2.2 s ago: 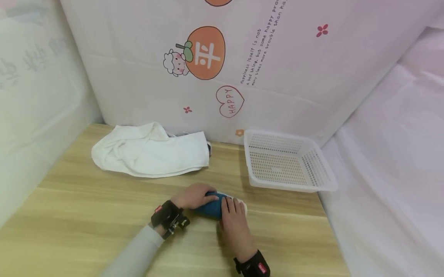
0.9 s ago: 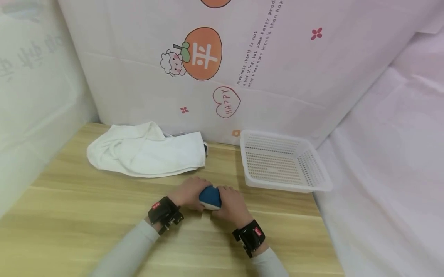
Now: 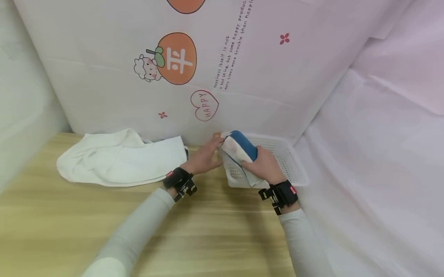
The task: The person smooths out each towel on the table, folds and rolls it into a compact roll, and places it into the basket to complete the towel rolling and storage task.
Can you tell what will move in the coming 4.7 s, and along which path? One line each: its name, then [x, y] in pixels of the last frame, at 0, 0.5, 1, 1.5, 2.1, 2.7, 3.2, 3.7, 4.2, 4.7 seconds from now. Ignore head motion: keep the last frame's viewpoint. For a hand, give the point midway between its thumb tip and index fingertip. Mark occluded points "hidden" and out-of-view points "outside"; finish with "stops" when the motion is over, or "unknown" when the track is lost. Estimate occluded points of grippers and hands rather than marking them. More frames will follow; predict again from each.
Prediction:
blue and cream rolled towel: [241, 152] [248, 146] [230, 144] [228, 146] [203, 157] stops
blue and green striped towel: [187, 153] [187, 153] [187, 153] [187, 153] [187, 153] [185, 153] [179, 137] [175, 124] [169, 108] [179, 160]
white towel: [121, 159] [121, 159] [121, 159] [121, 159] [121, 159] [121, 159] [117, 157] [108, 157] stops
left hand: [229, 151] [238, 172] [235, 175] [235, 172] [172, 170] [147, 184] [161, 167] [181, 134] [159, 88] [178, 134]
right hand: [251, 158] [258, 156] [241, 162] [239, 164] [209, 139] [188, 155] [191, 125] [178, 92] [192, 86] [188, 138]

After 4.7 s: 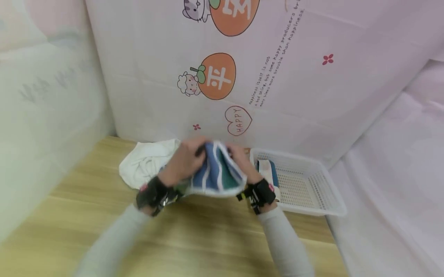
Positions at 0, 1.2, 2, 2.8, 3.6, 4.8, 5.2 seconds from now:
blue and green striped towel: [214, 172] [216, 225] [209, 184] [183, 211] [183, 218] stops
left hand: [214, 147] [211, 201] [172, 143] [127, 228] [149, 182] [145, 168] [141, 166]
right hand: [223, 151] [252, 232] [272, 176] [239, 234] [241, 220] [242, 194] [239, 200]

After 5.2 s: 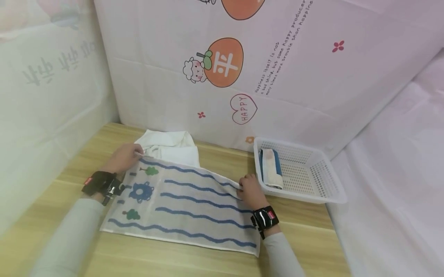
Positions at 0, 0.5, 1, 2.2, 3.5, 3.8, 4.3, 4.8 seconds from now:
blue and green striped towel: [186, 205] [185, 193] [183, 190] [183, 199] [194, 214] [196, 214] [198, 215] [218, 214]
left hand: [146, 155] [137, 143] [132, 163] [148, 187] [192, 228] [193, 229] [197, 226] [214, 205]
right hand: [244, 190] [253, 171] [253, 188] [235, 212] [270, 218] [268, 221] [273, 223] [291, 208]

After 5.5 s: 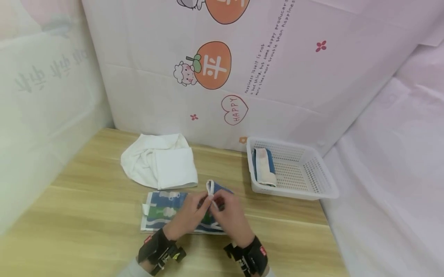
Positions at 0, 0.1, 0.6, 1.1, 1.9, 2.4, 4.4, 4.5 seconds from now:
blue and green striped towel: [189, 209] [187, 209] [193, 207] [182, 212] [197, 221] [209, 222] [213, 195] [213, 195]
left hand: [217, 201] [213, 203] [196, 194] [155, 203] [184, 211] [215, 205] unknown
right hand: [215, 202] [206, 206] [210, 204] [208, 217] [219, 231] [222, 245] [221, 216] [222, 219]

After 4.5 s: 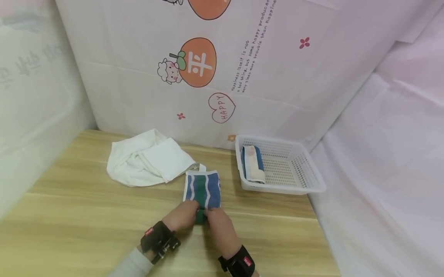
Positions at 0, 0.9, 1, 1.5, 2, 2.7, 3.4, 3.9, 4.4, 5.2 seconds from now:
blue and green striped towel: [202, 195] [201, 197] [201, 195] [201, 194] [199, 199] [199, 212] [200, 223] [198, 215] [194, 220] [261, 171]
right hand: [211, 219] [211, 213] [212, 213] [212, 207] [211, 212] [206, 219] [203, 216] [204, 216] [199, 224] [265, 181]

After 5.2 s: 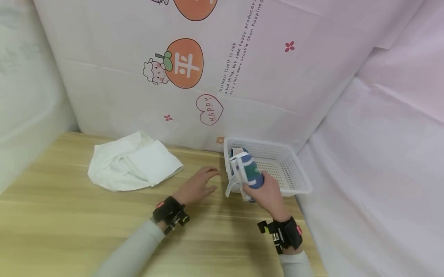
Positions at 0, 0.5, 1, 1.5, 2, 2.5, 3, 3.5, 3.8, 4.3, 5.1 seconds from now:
blue and green striped towel: [247, 172] [266, 163] [262, 159] [254, 167] [256, 171] stops
white towel: [133, 162] [133, 162] [133, 162] [133, 162] [133, 162] [131, 161] [130, 172] [157, 191] [163, 195] [150, 192] [173, 202]
left hand: [223, 181] [240, 185] [240, 187] [239, 186] [214, 178] [162, 178] [181, 186] [166, 198] [161, 206] [187, 187] [168, 206]
right hand: [252, 183] [272, 167] [268, 166] [261, 173] [259, 161] [205, 170] [176, 188] [207, 196] [222, 208] [207, 195] [237, 182]

